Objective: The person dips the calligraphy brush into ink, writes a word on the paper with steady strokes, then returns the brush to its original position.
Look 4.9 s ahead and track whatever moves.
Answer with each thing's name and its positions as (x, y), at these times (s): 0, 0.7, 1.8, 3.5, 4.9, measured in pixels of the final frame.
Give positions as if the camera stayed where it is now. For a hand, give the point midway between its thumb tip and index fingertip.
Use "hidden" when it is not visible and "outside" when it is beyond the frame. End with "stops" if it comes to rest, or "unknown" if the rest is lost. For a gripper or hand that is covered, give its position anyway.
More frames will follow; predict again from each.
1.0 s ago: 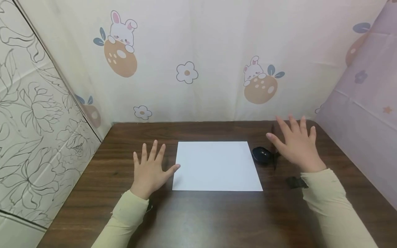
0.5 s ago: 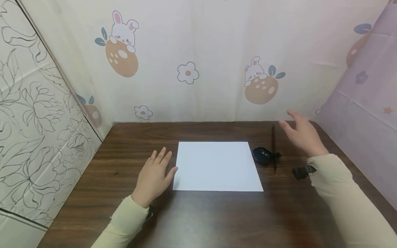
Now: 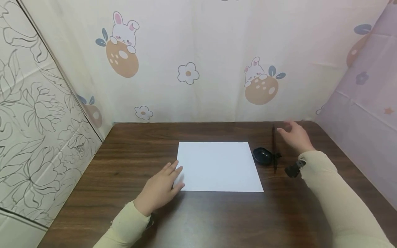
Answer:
dark calligraphy brush: (274, 149) (274, 149) (274, 149) (281, 119) (281, 120)
left hand: (189, 177) (199, 192) (199, 195) unknown
right hand: (289, 124) (287, 137) (282, 143) (289, 114) (288, 119)

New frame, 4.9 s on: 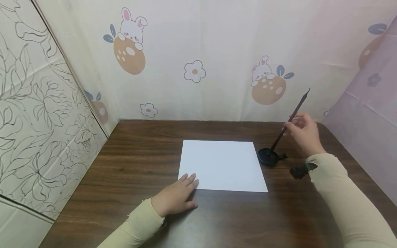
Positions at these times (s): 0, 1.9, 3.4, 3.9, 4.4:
dark calligraphy brush: (290, 121) (292, 115) (254, 106) (230, 109) (212, 113)
right hand: (296, 119) (299, 113) (258, 104) (235, 108) (216, 113)

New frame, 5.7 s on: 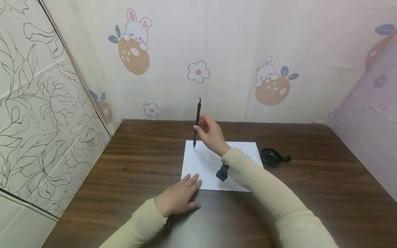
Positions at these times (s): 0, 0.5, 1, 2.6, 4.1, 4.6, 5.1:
dark calligraphy brush: (197, 123) (197, 126) (197, 127) (193, 134) (200, 125) (201, 127) (201, 130)
right hand: (201, 124) (201, 125) (200, 127) (197, 133) (204, 125) (205, 126) (205, 129)

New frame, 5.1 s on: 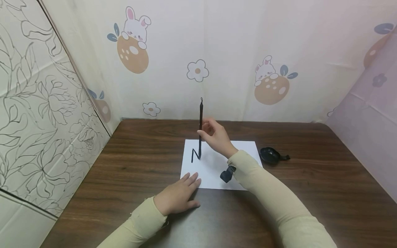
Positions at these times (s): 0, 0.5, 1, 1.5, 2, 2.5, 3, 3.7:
dark calligraphy brush: (200, 129) (201, 131) (203, 127) (205, 126) (206, 124) (207, 122) (212, 120) (211, 123)
right hand: (205, 128) (205, 130) (207, 127) (209, 126) (211, 123) (212, 122) (216, 120) (215, 124)

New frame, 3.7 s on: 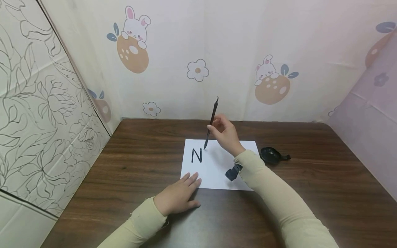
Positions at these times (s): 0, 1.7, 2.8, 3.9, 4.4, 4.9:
dark calligraphy brush: (211, 123) (213, 130) (216, 127) (217, 125) (218, 123) (220, 122)
right hand: (215, 124) (217, 130) (220, 127) (222, 124) (223, 122) (224, 121)

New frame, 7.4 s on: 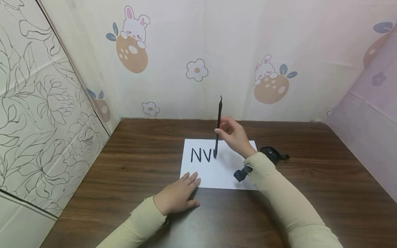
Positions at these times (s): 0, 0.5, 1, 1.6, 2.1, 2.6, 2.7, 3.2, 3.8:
dark calligraphy brush: (218, 127) (218, 129) (218, 130) (224, 123) (227, 120) (225, 122) (225, 122) (224, 123) (223, 126)
right hand: (223, 127) (223, 129) (222, 129) (228, 123) (231, 121) (230, 122) (229, 122) (228, 123) (228, 126)

